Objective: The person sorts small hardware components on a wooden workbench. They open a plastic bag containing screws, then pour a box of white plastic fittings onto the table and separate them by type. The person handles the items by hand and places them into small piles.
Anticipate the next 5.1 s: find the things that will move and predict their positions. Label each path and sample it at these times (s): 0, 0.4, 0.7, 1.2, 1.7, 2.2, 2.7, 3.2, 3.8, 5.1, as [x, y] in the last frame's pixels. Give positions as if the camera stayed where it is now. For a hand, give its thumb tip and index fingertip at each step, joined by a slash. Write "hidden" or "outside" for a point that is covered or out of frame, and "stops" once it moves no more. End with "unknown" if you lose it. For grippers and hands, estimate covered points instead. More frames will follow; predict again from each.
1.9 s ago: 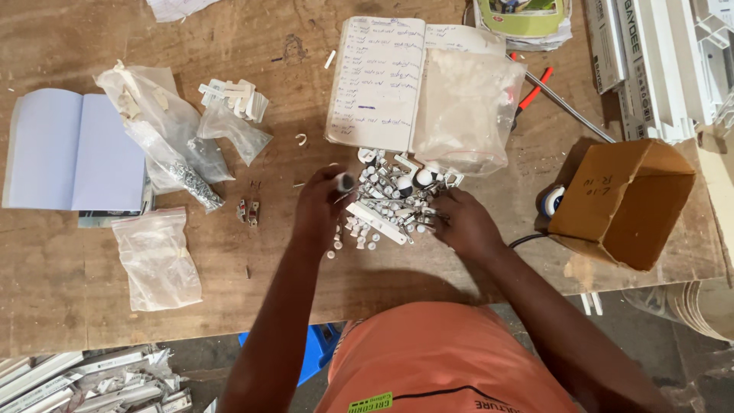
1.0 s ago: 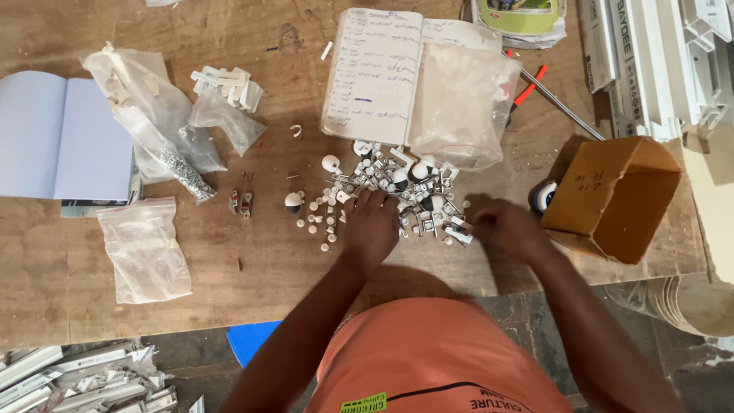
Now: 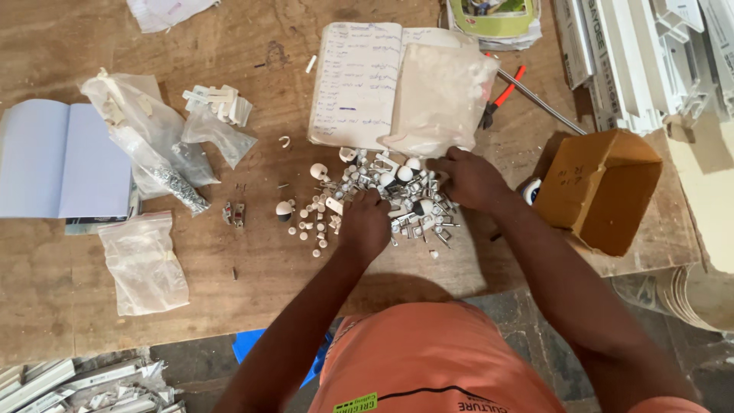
stack of white U-shaped plastic fittings: hidden [429, 192] [403, 190] [377, 216] [354, 238] [350, 222] [377, 228] [380, 236] [375, 253] [349, 266]
left hand: [383, 218]/[386, 213] [412, 195]/[407, 175] [391, 171]/[412, 168] [374, 223]/[383, 202] [357, 247]/[350, 221] [346, 226]/[351, 205] [363, 221]/[376, 203] [365, 222]/[382, 212] [365, 230]/[387, 223] [344, 260]/[352, 245]
right hand: [445, 185]/[431, 165] [447, 195]/[437, 182] [417, 187]/[403, 161] [395, 179]/[377, 173] [394, 174]/[400, 159] [412, 154]/[405, 146] [379, 220]/[376, 216] [388, 227]/[389, 211] [382, 242]/[374, 232] [404, 221]/[399, 206]

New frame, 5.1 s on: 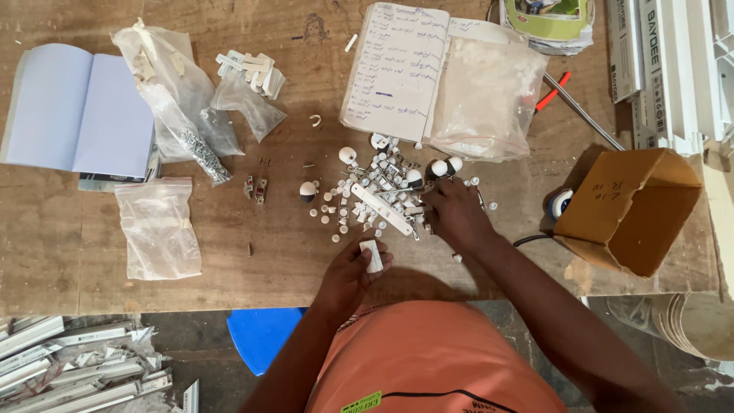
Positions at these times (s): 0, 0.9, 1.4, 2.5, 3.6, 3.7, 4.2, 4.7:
stack of white U-shaped plastic fittings: [370, 256] [364, 248] [312, 221] [232, 197] [224, 52] [237, 54] [247, 59] [246, 59]
white L-shaped plastic piece: hidden hidden hidden hidden [297, 80] [321, 102] hidden hidden
left hand: [366, 250]/[375, 235] [364, 246]/[365, 225] [311, 225]/[313, 204] [230, 200]/[228, 183] [221, 61]/[198, 35] [232, 62]/[212, 40] [239, 65]/[227, 49] [244, 73]/[228, 55]
right hand: [430, 217]/[427, 201] [430, 220]/[422, 197] [444, 197]/[437, 181] [262, 106]/[264, 102] [292, 83]/[304, 85] [314, 106]/[329, 108] [366, 173]/[376, 170] [366, 176]/[371, 172]

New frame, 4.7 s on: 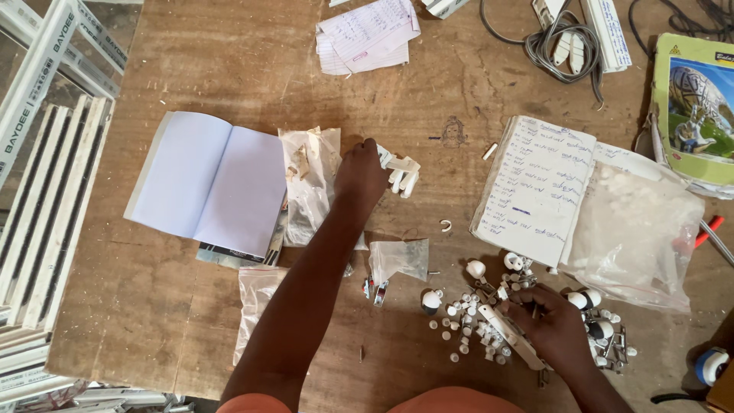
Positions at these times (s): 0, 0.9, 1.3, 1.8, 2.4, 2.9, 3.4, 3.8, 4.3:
white L-shaped plastic piece: hidden [399, 162] [402, 163] [435, 175] [438, 177] stops
left hand: [385, 172]/[372, 153] [387, 171]/[379, 145] [392, 164]/[378, 149] [385, 173]/[379, 147] [400, 195]/[392, 169] [434, 223]/[423, 194] [412, 204]/[393, 189] [410, 181]/[393, 167] [415, 202]/[387, 175]
right hand: [510, 309]/[512, 303] [395, 175]/[408, 149] [404, 173]/[413, 158] [444, 180]/[452, 171] [431, 163]/[427, 161] [460, 211]/[449, 197] [467, 234]/[473, 219] [495, 265]/[500, 257] [456, 226]/[453, 215]

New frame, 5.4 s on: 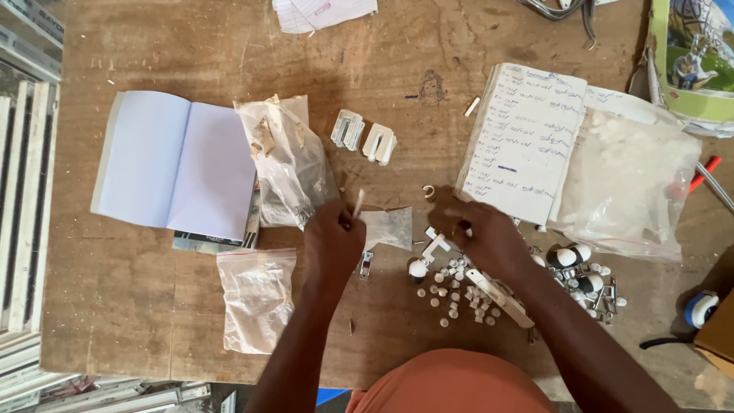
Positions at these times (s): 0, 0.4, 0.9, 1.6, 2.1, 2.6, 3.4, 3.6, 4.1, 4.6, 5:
long flat white plastic bar: [499, 297] [499, 297] [499, 297] [499, 297] [499, 297] [499, 297] [499, 297] [499, 297] [489, 324] [460, 312] [465, 316]
white L-shaped plastic piece: [359, 203] [384, 257] [414, 254] [404, 197] [405, 181] [406, 164] stops
white L-shaped plastic piece: [437, 240] [429, 250] [439, 245] [394, 196] [409, 183] [423, 170] stops
small white plastic piece: hidden hidden hidden [485, 237] [484, 234] [456, 225] [350, 179] [349, 162] stops
left hand: [356, 219]/[348, 217] [389, 274]/[390, 247] [403, 247]/[412, 234] [401, 202]/[397, 196] [433, 169]/[425, 155] [455, 251]/[455, 228] [360, 213]/[353, 193] [441, 265]/[443, 241] [489, 337]/[491, 323] [521, 309]/[538, 298] [521, 307]/[533, 301]
right hand: [455, 231]/[448, 211] [439, 256]/[436, 243] [442, 251]/[448, 236] [483, 246]/[478, 235] [480, 244]/[472, 234] [463, 230]/[460, 214] [580, 349]/[577, 341] [587, 376]/[586, 365] [600, 346]/[602, 328] [593, 343]/[586, 314] [601, 345]/[615, 340]

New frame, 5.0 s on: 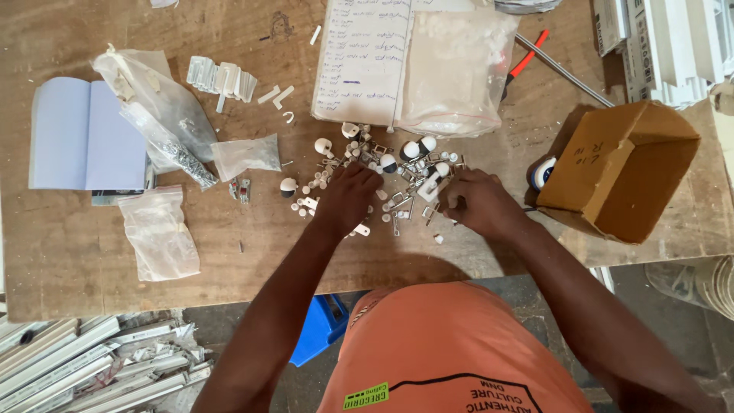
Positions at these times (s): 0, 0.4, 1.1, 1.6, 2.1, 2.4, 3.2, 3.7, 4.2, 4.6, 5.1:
thin white plastic strip: hidden [356, 174] [404, 210] [458, 234] hidden hidden hidden hidden hidden hidden hidden
white U-shaped plastic fitting: [431, 187] [431, 187] [431, 187] [431, 187] [431, 187] [431, 187] [426, 192] [364, 224] [321, 213] [316, 164] [217, 59]
left hand: [370, 194]/[377, 185] [372, 193]/[359, 166] [382, 207]/[387, 191] [409, 228]/[415, 220] [351, 202]/[353, 192] [351, 204]/[351, 194] [353, 243]/[357, 234] [342, 246]/[343, 220] [304, 216]/[302, 202] [310, 173]/[306, 161] [226, 68]/[208, 59]
right hand: [447, 215]/[457, 208] [431, 202]/[429, 185] [413, 221]/[411, 206] [470, 243]/[468, 228] unknown

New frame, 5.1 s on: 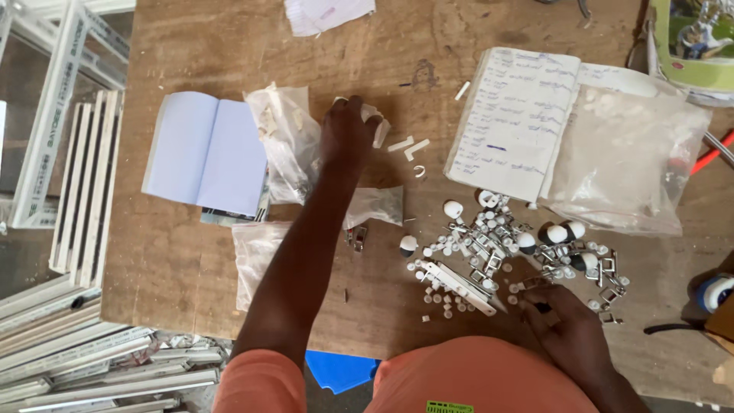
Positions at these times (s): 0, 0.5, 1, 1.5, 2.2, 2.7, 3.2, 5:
white U-shaped plastic fitting: [369, 112] [372, 129] [372, 129] [372, 129] [372, 129] [372, 129] [372, 129] hidden
white U-shaped plastic fitting: hidden hidden hidden hidden [544, 273] [535, 271] [455, 216] hidden
left hand: [376, 122]/[360, 111] [363, 143]/[350, 131] [458, 313]/[473, 292] [462, 276]/[467, 267] [464, 255]/[470, 250] [498, 244]/[497, 227] [405, 211]/[399, 196] [424, 224]/[420, 211]
right hand: [524, 307]/[530, 295] [569, 325]/[578, 316] [516, 295]/[517, 278] [496, 268]/[504, 248] [543, 274]/[558, 278] [548, 277]/[546, 281] [457, 223]/[455, 217] outside

